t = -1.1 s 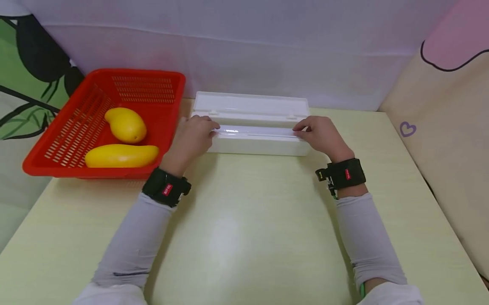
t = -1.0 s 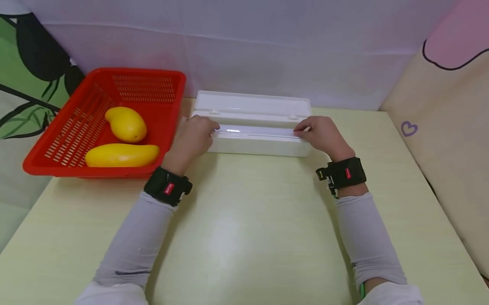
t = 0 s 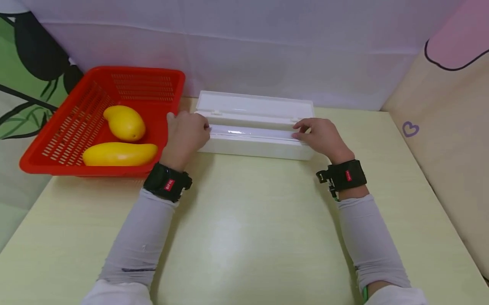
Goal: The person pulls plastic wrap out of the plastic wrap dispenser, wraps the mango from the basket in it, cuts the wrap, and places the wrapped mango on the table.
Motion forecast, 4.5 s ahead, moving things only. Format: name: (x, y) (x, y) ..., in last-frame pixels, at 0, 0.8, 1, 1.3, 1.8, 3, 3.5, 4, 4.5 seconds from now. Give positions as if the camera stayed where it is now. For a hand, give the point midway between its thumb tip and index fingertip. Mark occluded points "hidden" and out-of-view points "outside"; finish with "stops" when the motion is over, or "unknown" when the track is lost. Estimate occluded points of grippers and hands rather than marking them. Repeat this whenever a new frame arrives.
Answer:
left hand: (203, 133) (204, 127) (206, 124) (203, 120) (204, 115) (203, 110) (204, 109) stops

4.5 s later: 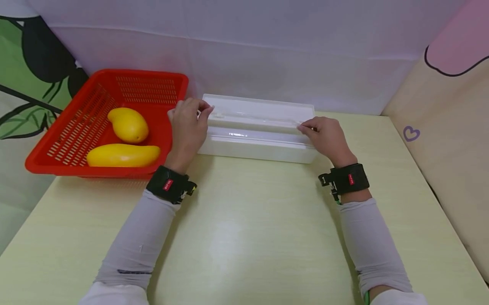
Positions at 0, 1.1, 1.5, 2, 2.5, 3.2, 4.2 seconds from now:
clear plastic wrap sheet: (256, 126) (258, 126) (261, 125) (262, 124) (259, 121) (259, 118) (257, 114)
left hand: (205, 108) (207, 105) (211, 106) (215, 108) (202, 100) (196, 95) (189, 88)
right hand: (292, 128) (296, 122) (297, 119) (298, 120) (303, 117) (307, 112) (313, 106)

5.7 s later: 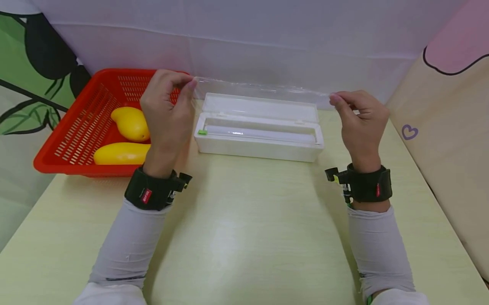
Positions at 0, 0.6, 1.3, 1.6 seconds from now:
right hand: (325, 97) (330, 95) (336, 95) (338, 94)

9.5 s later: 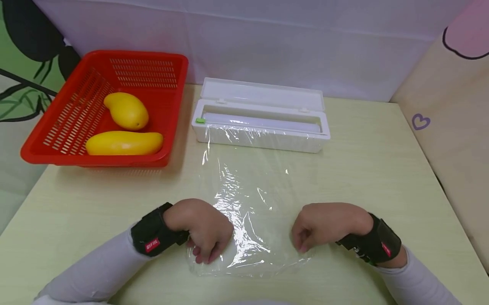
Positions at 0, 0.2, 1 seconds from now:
left hand: (197, 259) (199, 255) (176, 134)
right hand: (296, 252) (294, 250) (290, 213)

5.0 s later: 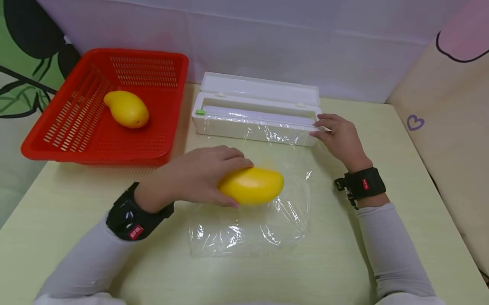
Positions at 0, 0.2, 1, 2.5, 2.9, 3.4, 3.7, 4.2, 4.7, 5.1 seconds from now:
clear plastic wrap sheet: (252, 174) (252, 174) (252, 174) (253, 173) (254, 174) (254, 172) (255, 170) (257, 163) stops
long yellow mango: (248, 186) (255, 200) (257, 209) (255, 203) (255, 203) (255, 203) (255, 203) (255, 203) (255, 199) (254, 197)
left hand: (238, 187) (247, 200) (253, 209) (197, 244) (200, 242) (195, 232) (196, 227) (204, 211) (214, 194) (217, 180)
right hand: (305, 131) (305, 131) (305, 130) (296, 234) (296, 241) (297, 236) (294, 227) (291, 209) (281, 195) (278, 186)

